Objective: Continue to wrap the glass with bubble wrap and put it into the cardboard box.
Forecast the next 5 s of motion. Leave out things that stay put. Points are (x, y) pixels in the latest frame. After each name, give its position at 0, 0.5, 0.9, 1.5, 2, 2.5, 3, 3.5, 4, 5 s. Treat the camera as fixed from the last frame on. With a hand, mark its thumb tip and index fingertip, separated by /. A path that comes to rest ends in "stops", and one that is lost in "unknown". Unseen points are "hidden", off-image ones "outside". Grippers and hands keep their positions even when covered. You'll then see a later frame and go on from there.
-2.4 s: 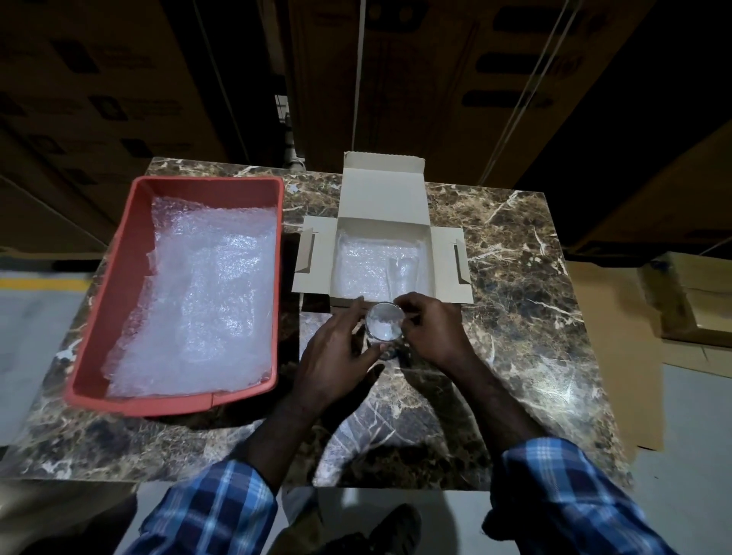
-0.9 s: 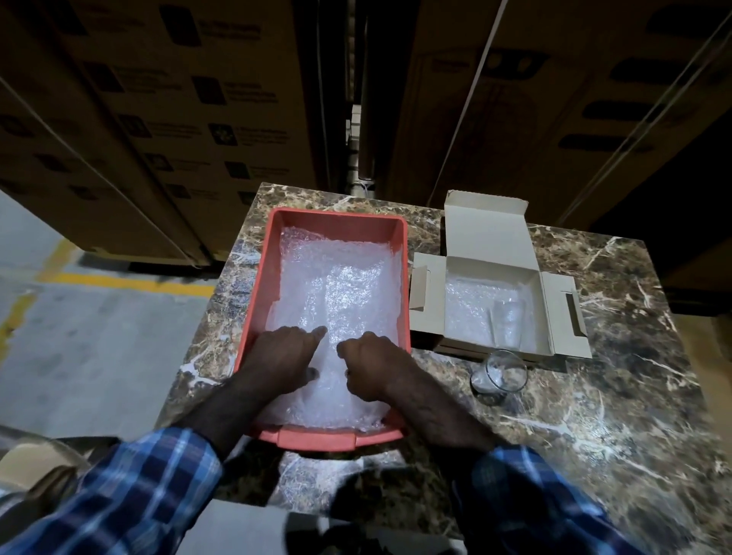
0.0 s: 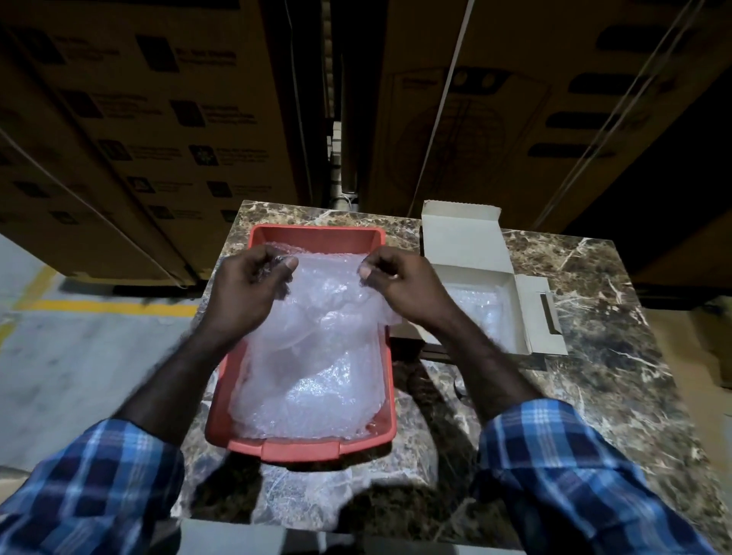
clear bubble wrap sheet: (324, 303) (510, 246) outside (638, 467) (635, 481) (625, 485) (602, 463) (617, 465) (610, 468) (592, 462)
left hand: (292, 260)/(290, 270) (524, 214)/(487, 225) (701, 320)/(695, 306) (624, 538)/(620, 535) (575, 518)/(571, 502) (565, 467)/(567, 470) (525, 440)/(518, 429) (563, 463)/(554, 415) (548, 458)/(551, 422) (547, 457)/(536, 426)
right hand: (363, 270)/(361, 276) (590, 212)/(594, 222) outside outside/(618, 534) (676, 548)/(702, 545) (670, 488)/(682, 517) (681, 458)/(664, 438) (675, 458)/(671, 416) (673, 471)/(679, 417) (633, 452)/(621, 436)

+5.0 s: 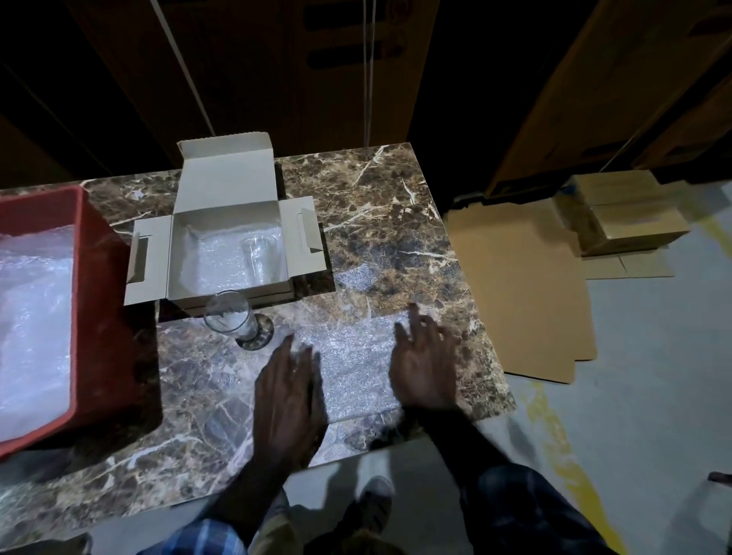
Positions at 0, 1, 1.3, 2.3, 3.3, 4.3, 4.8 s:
left hand: (312, 376)/(305, 349) (346, 422)/(332, 373) (333, 425)/(325, 379) (286, 382)/(284, 401) (285, 358)/(276, 361) (312, 387)/(290, 346) (319, 396)/(302, 352)
right hand: (402, 343)/(403, 332) (382, 381)/(401, 345) (382, 413)/(380, 388) (417, 369)/(416, 374) (410, 330)/(422, 329) (391, 360)/(414, 323) (388, 377)/(397, 341)

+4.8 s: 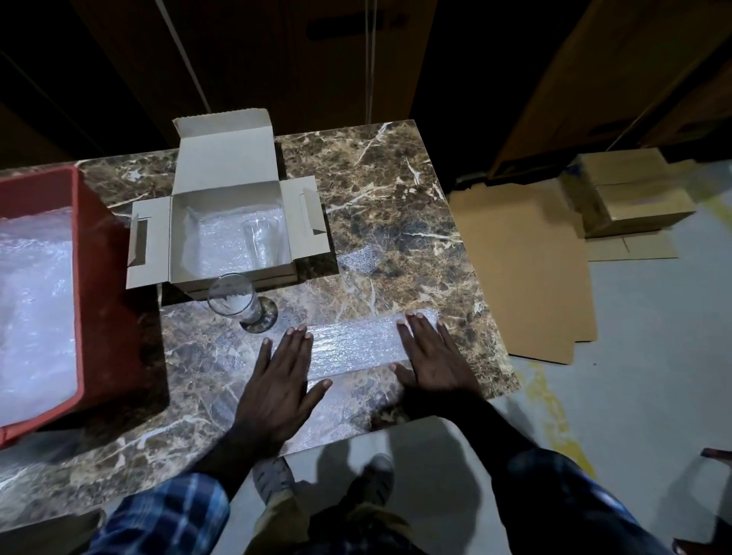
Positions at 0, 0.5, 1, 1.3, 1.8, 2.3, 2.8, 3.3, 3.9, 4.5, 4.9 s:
clear bubble wrap sheet: (357, 346) (357, 343) (359, 343) (358, 340) (358, 337) (352, 333) (325, 338) (312, 352) (319, 353) (324, 354) (325, 349)
left hand: (325, 378)/(307, 335) (322, 379)/(319, 367) (340, 389)/(348, 359) (346, 394)/(354, 361) (351, 401)/(366, 355) (353, 389)/(372, 351) (323, 334)/(329, 345) (285, 361)/(283, 345) (311, 381)/(305, 345) (315, 386)/(299, 345) (322, 385)/(320, 358)
right hand: (393, 359)/(401, 323) (394, 360)/(391, 347) (401, 358)/(395, 350) (400, 340)/(401, 343) (388, 341)/(388, 355) (382, 335)/(386, 347) (330, 369)/(326, 349) (331, 366)/(330, 343) (326, 371)/(333, 335) (340, 369)/(355, 332) (353, 365)/(351, 362)

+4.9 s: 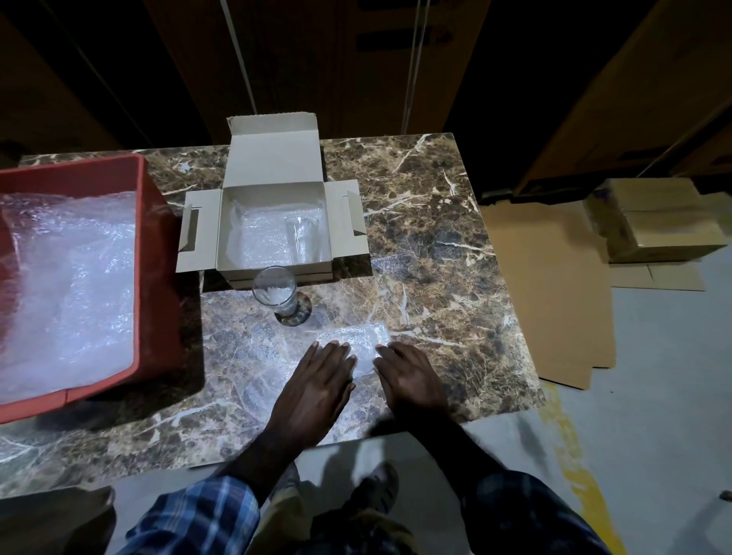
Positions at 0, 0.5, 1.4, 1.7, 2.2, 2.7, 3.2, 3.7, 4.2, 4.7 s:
clear bubble wrap sheet: (356, 347) (357, 347) (349, 339) (348, 340) (351, 339) (346, 335) (315, 343) (316, 341) (317, 343) (323, 342)
left hand: (351, 382)/(350, 356) (352, 383)/(348, 356) (319, 333)/(314, 350) (318, 339)/(301, 343) (330, 370)/(339, 342) (327, 378)/(338, 345) (299, 396)/(327, 363) (297, 395)/(310, 338) (301, 398)/(304, 348) (300, 387)/(302, 350)
right hand: (382, 365)/(380, 363) (382, 365)/(380, 365) (377, 332)/(385, 338) (374, 329)/(387, 325) (376, 329)/(388, 334) (350, 341)/(363, 329) (331, 357)/(326, 340) (333, 371)/(326, 344) (338, 372)/(324, 342) (340, 349)/(339, 340)

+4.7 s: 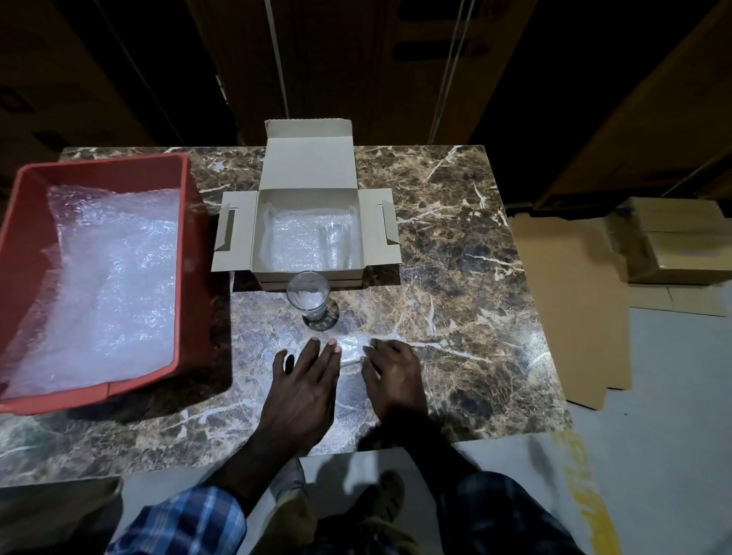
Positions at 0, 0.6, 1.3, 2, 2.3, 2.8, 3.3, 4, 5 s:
clear bubble wrap sheet: (350, 349) (350, 346) (336, 349) (349, 349) (348, 346) (346, 346) (345, 346) (344, 348) (326, 351)
left hand: (326, 392)/(329, 355) (335, 391)/(333, 361) (334, 391)/(334, 363) (341, 367)/(334, 356) (336, 359)/(332, 357) (332, 341)/(330, 361) (332, 341)/(324, 345) (335, 373)/(340, 356) (328, 356)/(329, 341)
right hand: (367, 357)/(366, 348) (359, 352)/(366, 354) (343, 357)/(335, 346) (370, 356)/(367, 353) (365, 356)/(360, 351) (357, 339)/(359, 346) (356, 336)/(372, 348) (354, 341)/(364, 348) (344, 358)/(331, 347)

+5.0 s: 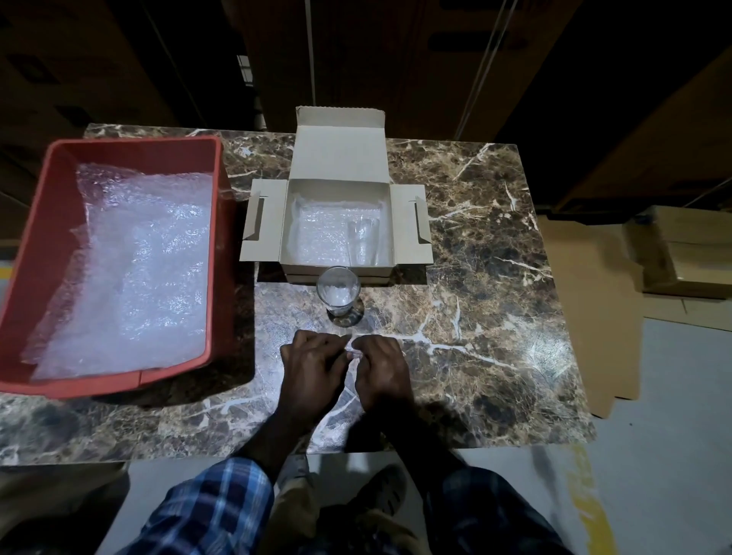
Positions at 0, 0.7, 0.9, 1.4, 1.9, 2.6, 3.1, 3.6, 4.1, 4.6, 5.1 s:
clear bubble wrap sheet: (351, 348) (341, 289) (333, 290) (330, 294) (330, 291) (330, 292) (336, 296) stops
clear bubble wrap sheet: (144, 270) (144, 270) (144, 270) (144, 270) (144, 270) (144, 270) (144, 270) (144, 270) (156, 264) (136, 266) (117, 236)
left hand: (353, 353)/(353, 338) (328, 317)/(318, 289) (342, 310)/(329, 271) (347, 315)/(334, 269) (343, 312)/(331, 270) (341, 311)/(331, 270) (348, 313)/(319, 260) (199, 295)/(206, 267) (143, 345)/(144, 313) (122, 296)/(125, 278) (2, 182)/(32, 170)
right hand: (369, 357)/(356, 345) (360, 289)/(356, 279) (339, 285)/(333, 275) (342, 287)/(339, 276) (338, 294)/(335, 285) (347, 287)/(345, 265) (354, 274)/(348, 270) (239, 275)/(236, 268) (165, 325)/(162, 312) (150, 226)/(143, 229) (170, 200)/(152, 181)

